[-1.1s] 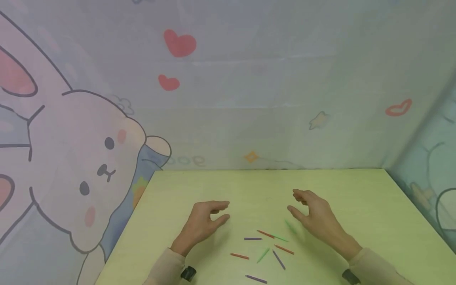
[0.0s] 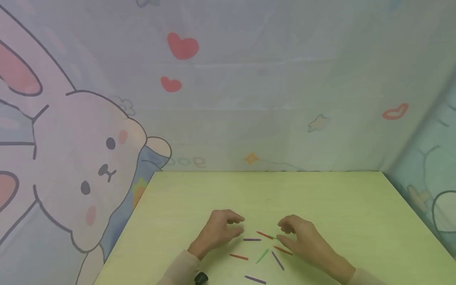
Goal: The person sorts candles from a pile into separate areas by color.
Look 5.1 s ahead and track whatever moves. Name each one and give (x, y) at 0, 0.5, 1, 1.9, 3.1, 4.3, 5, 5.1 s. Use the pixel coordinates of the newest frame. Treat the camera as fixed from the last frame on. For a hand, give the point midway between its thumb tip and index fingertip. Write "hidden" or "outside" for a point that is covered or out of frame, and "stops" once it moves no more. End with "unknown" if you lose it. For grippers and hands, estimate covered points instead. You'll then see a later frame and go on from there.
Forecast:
purple candle: (252, 239) (252, 239) (255, 239) (254, 238) (197, 193) (192, 204) stops
purple candle: (278, 260) (278, 260) (276, 253) stops
left hand: (241, 220) (251, 225) (251, 229) (251, 232) (198, 191) (191, 201) stops
right hand: (274, 226) (271, 248) stops

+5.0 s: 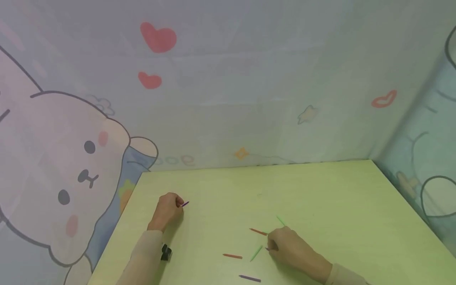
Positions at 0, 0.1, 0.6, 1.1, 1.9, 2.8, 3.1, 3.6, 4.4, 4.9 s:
purple candle: (269, 249) (269, 250) (269, 250) (269, 250) (269, 249) (268, 249) (268, 250) (269, 235) (235, 188) (211, 183)
left hand: (182, 203) (182, 202) (183, 202) (194, 194) (234, 233) (246, 267) stops
right hand: (266, 246) (266, 246) (266, 246) (266, 246) (266, 245) (265, 246) (265, 245) (267, 232) (232, 187) (210, 183)

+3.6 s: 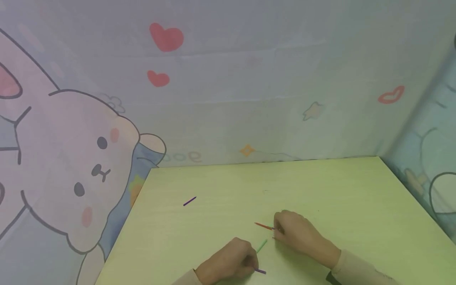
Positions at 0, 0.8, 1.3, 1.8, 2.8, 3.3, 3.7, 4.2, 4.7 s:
purple candle: (274, 230) (240, 183) (217, 178) (195, 186) (187, 209) (186, 209) (187, 209) stops
right hand: (272, 226) (239, 183) (216, 179) (196, 186) (188, 205) (186, 205) (187, 203) (191, 195) (206, 179)

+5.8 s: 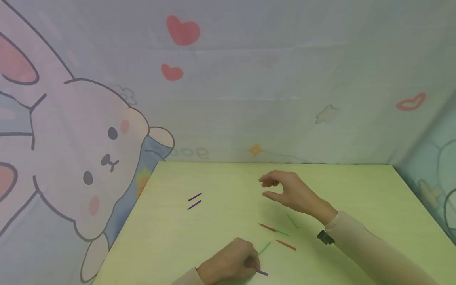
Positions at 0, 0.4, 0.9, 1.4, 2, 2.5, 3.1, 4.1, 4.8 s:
purple candle: (195, 204) (195, 204) (195, 204) (195, 204) (195, 204) (195, 204) (195, 204) (195, 204) (211, 222)
purple candle: (261, 272) (261, 272) (261, 272) (261, 272) (261, 272) (234, 222) (200, 190) (198, 200) (198, 201)
left hand: (253, 262) (252, 261) (252, 261) (253, 261) (253, 261) (231, 218) (200, 189) (196, 198) (209, 216)
right hand: (258, 186) (274, 202) (280, 229) (281, 242) stops

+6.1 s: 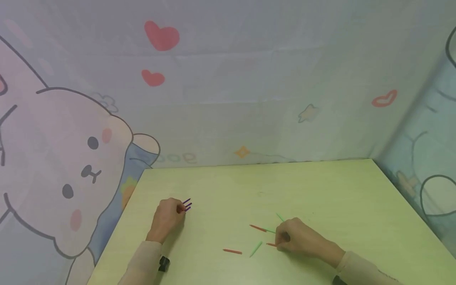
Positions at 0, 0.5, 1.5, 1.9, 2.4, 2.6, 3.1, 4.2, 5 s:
red candle: (274, 245) (274, 245) (274, 244) (274, 245) (274, 244) (274, 245) (274, 246) (266, 187) (253, 182)
left hand: (186, 208) (185, 207) (215, 213) (229, 235) (233, 245) stops
right hand: (273, 242) (273, 241) (273, 241) (273, 242) (273, 241) (273, 241) (272, 242) (264, 189) (251, 179)

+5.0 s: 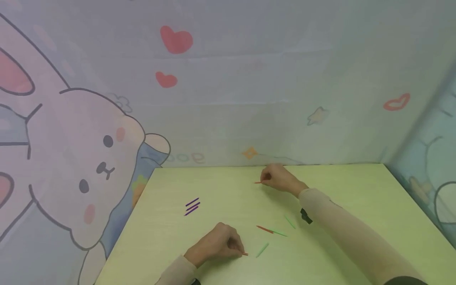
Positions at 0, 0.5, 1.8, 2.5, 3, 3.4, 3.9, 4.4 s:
red candle: (242, 253) (242, 253) (241, 255) (241, 255) (241, 255) (241, 253) (238, 189) (249, 179)
left hand: (240, 247) (240, 247) (238, 248) (238, 248) (239, 249) (239, 244) (238, 190) (248, 179)
right hand: (258, 181) (260, 187) (262, 192) (260, 225) stops

